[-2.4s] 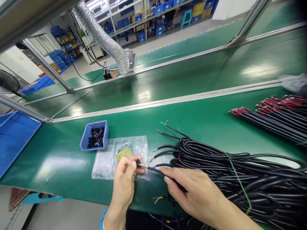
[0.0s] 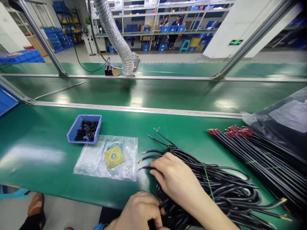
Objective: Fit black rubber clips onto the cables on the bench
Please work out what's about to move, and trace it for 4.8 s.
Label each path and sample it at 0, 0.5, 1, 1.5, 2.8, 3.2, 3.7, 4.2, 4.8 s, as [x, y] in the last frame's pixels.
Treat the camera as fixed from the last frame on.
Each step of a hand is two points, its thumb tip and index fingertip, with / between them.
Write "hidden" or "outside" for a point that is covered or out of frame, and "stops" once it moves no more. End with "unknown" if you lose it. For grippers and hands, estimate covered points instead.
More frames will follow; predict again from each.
tied bundle of coiled black cables: [206, 188] [198, 177] [192, 170] [196, 172] [213, 184] [213, 184] [211, 185] [209, 185] [208, 187]
black rubber clip: hidden hidden [92, 132] [100, 143] [142, 169] [143, 172] [148, 173] [154, 178] [155, 177]
left hand: outside [138, 197]/[135, 199] [97, 131]/[95, 132] [99, 142]/[100, 141] [140, 165]/[133, 164] [147, 178]/[133, 159] [153, 180]/[144, 169] [158, 182]/[156, 175] [160, 181]/[156, 176]
right hand: [156, 168]/[154, 169] [158, 170]/[155, 171] [157, 173]/[151, 170] [157, 172]/[152, 172] [163, 173]/[162, 179] [163, 174]/[160, 178] [161, 175]/[157, 175] [162, 175]/[159, 186] [163, 174]/[159, 183]

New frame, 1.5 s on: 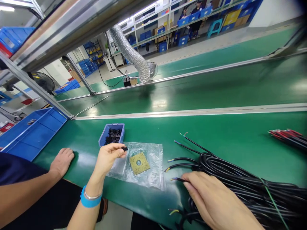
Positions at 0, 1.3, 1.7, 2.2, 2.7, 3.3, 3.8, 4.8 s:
tied bundle of coiled black cables: [247, 190] [277, 209] [278, 210] [278, 212] [274, 212] [272, 214] [274, 219] [201, 178]
black rubber clip: [125, 149] [168, 177] [170, 180] [176, 183] [185, 190] [186, 189] [187, 189] hidden
left hand: [124, 148]/[125, 147] [166, 173]/[158, 171] [175, 187]/[157, 166] [183, 191]/[172, 178] [190, 195]/[187, 186] [194, 194]/[188, 188] [198, 201]/[189, 189] unknown
right hand: [188, 183]/[182, 183] [195, 184]/[194, 192] [195, 185]/[192, 190] [193, 187]/[188, 187] [195, 187]/[192, 200] [197, 186]/[192, 196] [197, 187]/[194, 198] [185, 165]/[183, 171]

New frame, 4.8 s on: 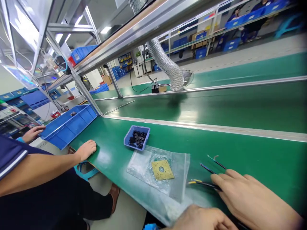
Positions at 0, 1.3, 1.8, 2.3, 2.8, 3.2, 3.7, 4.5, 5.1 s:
tied bundle of coiled black cables: [245, 208] outside outside outside outside outside outside outside outside
black rubber clip: hidden hidden hidden [172, 168] [193, 185] [198, 190] [202, 197] [210, 204] [226, 216]
right hand: [221, 185]/[218, 191] [228, 212]/[212, 208] [231, 210]/[213, 205] [238, 209]/[230, 208] [241, 213]/[233, 214] [240, 214]/[233, 214] [246, 218]/[236, 214] [245, 217]/[236, 218] [247, 224]/[237, 226]

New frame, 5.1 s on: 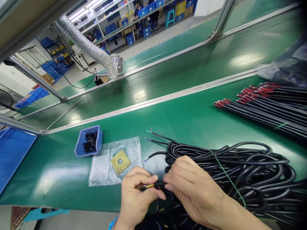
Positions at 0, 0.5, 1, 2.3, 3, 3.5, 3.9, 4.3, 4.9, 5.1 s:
tied bundle of coiled black cables: [223, 179] [221, 183] [221, 183] [201, 176] [211, 180] [217, 181] [224, 182] [223, 178] [230, 179] [229, 181]
black rubber clip: hidden hidden hidden hidden [103, 154] [126, 161] [128, 166] [143, 168] [152, 172] [153, 172]
left hand: [167, 196]/[158, 182] [173, 190]/[162, 180] [173, 187]/[164, 180] [134, 190]/[134, 176] [100, 154]/[100, 147] [124, 163]/[128, 164] [127, 164]/[128, 168] [143, 168]/[139, 173] [155, 177]/[149, 167] [155, 174]/[153, 166]
right hand: [170, 181]/[166, 188] [166, 180]/[166, 189] [168, 177]/[172, 193] [158, 164]/[159, 167] [157, 164]/[161, 173] [165, 165]/[158, 173] [165, 164]/[158, 170] [161, 165]/[162, 173] stops

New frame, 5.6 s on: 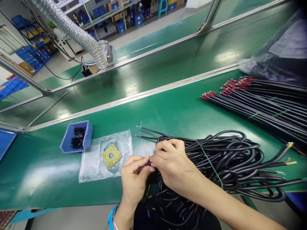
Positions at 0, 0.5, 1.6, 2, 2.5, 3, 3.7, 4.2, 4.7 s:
tied bundle of coiled black cables: [209, 166] [206, 167] [200, 170] [233, 167] [267, 106] [208, 161] [205, 166] stops
left hand: [153, 166]/[150, 158] [155, 165]/[152, 157] [184, 217]/[158, 162] [170, 180]/[168, 151] [195, 174]/[170, 141] [128, 151]/[149, 141] [144, 190]/[146, 181] [114, 171]/[114, 171] [82, 136]/[80, 138]
right hand: [154, 159]/[153, 168] [158, 158]/[155, 166] [197, 170]/[172, 141] [245, 166]/[223, 133] [261, 122]/outside [205, 178]/[199, 158] [156, 193]/[146, 180] [161, 197]/[153, 197] [163, 203]/[154, 202]

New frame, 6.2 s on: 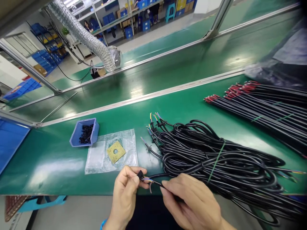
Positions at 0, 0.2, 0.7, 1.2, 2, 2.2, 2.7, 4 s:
black rubber clip: [141, 175] [142, 180] [142, 186] [141, 186] [149, 192] [147, 191] [159, 195] hidden
left hand: [138, 174]/[137, 182] [140, 180]/[139, 185] [139, 190]/[138, 189] [140, 192]/[138, 187] [152, 201]/[143, 190] [152, 203]/[143, 181] [166, 204]/[159, 191] [166, 218]/[167, 198]
right hand: [165, 184]/[160, 183] [159, 188]/[151, 180] [155, 189]/[151, 191] [155, 191]/[148, 192] [156, 191]/[152, 196] [164, 194]/[158, 190] [167, 191]/[163, 196] [158, 178]/[153, 179]

